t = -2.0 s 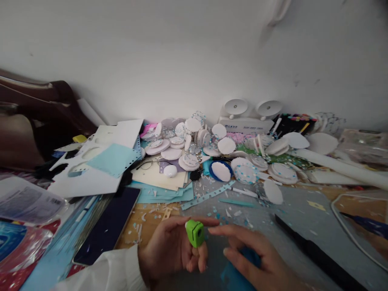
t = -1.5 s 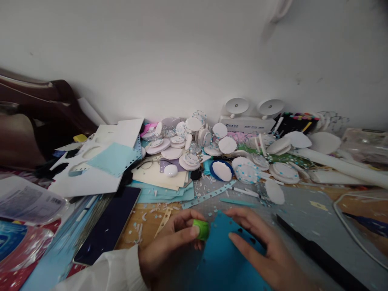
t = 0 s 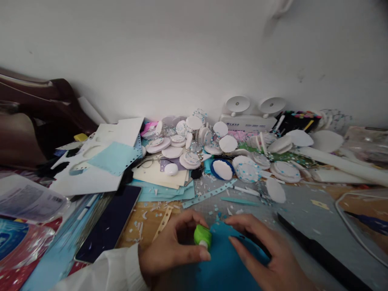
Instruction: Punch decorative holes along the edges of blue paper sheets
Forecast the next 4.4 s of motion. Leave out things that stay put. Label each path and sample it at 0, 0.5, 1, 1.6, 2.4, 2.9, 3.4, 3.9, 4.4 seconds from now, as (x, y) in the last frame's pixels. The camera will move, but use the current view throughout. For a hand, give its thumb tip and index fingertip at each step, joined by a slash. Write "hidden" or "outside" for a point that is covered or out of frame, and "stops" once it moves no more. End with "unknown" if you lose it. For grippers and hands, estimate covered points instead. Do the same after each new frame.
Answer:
green craft hole punch: (202, 237) (205, 241) (203, 242) (202, 243) (205, 243) (211, 245) (209, 244) (223, 218) (204, 225)
bright blue paper sheet: (226, 263) (223, 266) (222, 268) (220, 268) (217, 278) outside outside outside outside
left hand: (211, 259)/(206, 230) (214, 268)/(206, 235) (216, 266)/(204, 242) (216, 261)/(200, 244) (222, 257)/(208, 242) (227, 270)/(214, 246) (220, 276)/(213, 252) (235, 242)/(223, 217) (202, 238)/(220, 227)
right hand: (233, 238)/(224, 227) (229, 240)/(223, 235) (226, 240)/(220, 237) (225, 240)/(218, 240) (210, 258)/(209, 231) (218, 260)/(213, 228) (252, 269)/(245, 258) (254, 263)/(248, 246) (250, 278)/(249, 279)

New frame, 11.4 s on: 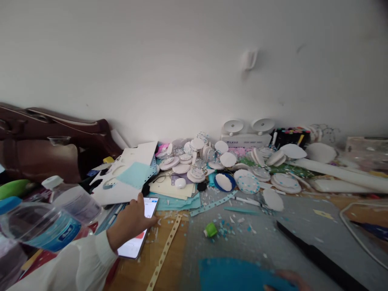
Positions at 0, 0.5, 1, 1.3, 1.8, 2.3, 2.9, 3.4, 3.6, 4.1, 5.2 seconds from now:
green craft hole punch: (210, 230) (210, 230) (210, 230) (210, 230) (210, 230) (210, 230) (236, 220) (229, 228) (233, 221) (233, 230) (227, 250)
bright blue paper sheet: hidden (234, 264) (222, 251) (221, 254) (224, 255) (224, 258) (228, 260) (218, 250) (218, 252) (218, 261) (213, 265)
left hand: (152, 216)/(143, 200) (225, 242)/(224, 242) (211, 235)/(214, 240) (213, 236)/(215, 240) (216, 239)/(217, 242) (218, 243)/(222, 238) (212, 253)/(214, 243) (214, 236)/(211, 224) (213, 243)/(212, 238) (214, 248)/(218, 246) (216, 242)/(219, 242)

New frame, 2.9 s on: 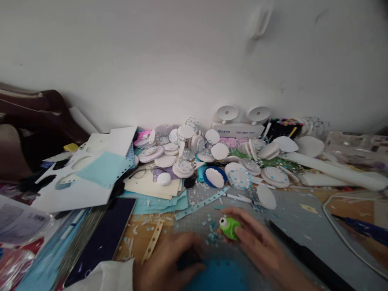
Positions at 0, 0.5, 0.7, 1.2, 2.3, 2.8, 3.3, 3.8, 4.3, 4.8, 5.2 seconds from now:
green craft hole punch: (230, 227) (222, 237) (226, 229) (226, 241) (217, 258) (219, 251) (220, 239) (240, 214) (254, 250) (236, 268) hidden
bright blue paper sheet: (219, 277) (211, 273) (209, 273) (209, 282) (202, 290) outside outside outside outside outside outside
left hand: (200, 269)/(203, 257) (205, 256)/(200, 234) (204, 263)/(201, 252) (204, 266)/(207, 260) (206, 258)/(210, 255) outside/(215, 246) (229, 276)/(219, 239) (200, 259)/(198, 251) outside/(200, 272) (198, 264)/(202, 270) outside/(200, 290)
right hand: (237, 225)/(224, 215) (225, 244)/(219, 231) (230, 230)/(223, 220) (228, 251)/(219, 233) (213, 282)/(208, 253) (220, 265)/(212, 250) (221, 251)/(215, 239) (241, 218)/(230, 213) (233, 256)/(236, 257) (228, 269)/(221, 271) outside

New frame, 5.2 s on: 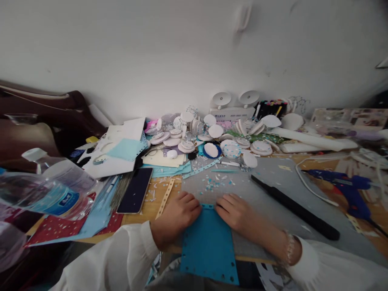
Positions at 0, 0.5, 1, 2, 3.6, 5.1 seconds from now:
bright blue paper sheet: (208, 244) (209, 245) (211, 243) (198, 237) (196, 234) (194, 237)
long black knife: (292, 205) (292, 205) (292, 205) (276, 215) hidden (249, 231)
left hand: (201, 214)/(200, 213) (198, 221)/(206, 206) (195, 224)/(198, 208) (197, 225)/(208, 206) (199, 234)/(209, 209) (197, 234)/(215, 212)
right hand: (219, 209)/(218, 215) (220, 213)/(216, 217) (239, 220)/(225, 218) (282, 225)/(267, 207) unknown

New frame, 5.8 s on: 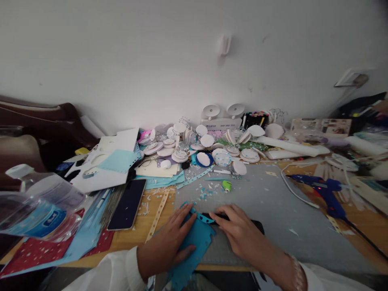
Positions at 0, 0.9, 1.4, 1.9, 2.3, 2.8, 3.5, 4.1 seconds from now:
green craft hole punch: (227, 186) (227, 186) (227, 186) (227, 186) (227, 186) (225, 185) (210, 183) (214, 188)
bright blue paper sheet: (192, 247) (194, 236) (203, 229) (197, 238) (215, 223) (198, 208) stops
long black knife: (230, 220) (221, 199) (271, 200) (268, 203) stops
bright blue perforated paper strip: (203, 217) hidden hidden (200, 213) (156, 198) (144, 197) stops
left hand: (192, 246)/(200, 217) (190, 253)/(200, 217) (201, 238)/(206, 226) (197, 221)/(197, 215) (163, 197)/(160, 175) (191, 188)/(185, 196) (191, 205)/(191, 204) (194, 201)/(194, 208)
right hand: (228, 225)/(209, 215) (220, 202)/(209, 192) (259, 201)/(252, 194) (208, 222)/(207, 218) (229, 214)/(222, 201) (227, 190)/(221, 179) (209, 181)/(204, 181) (207, 194)/(206, 188)

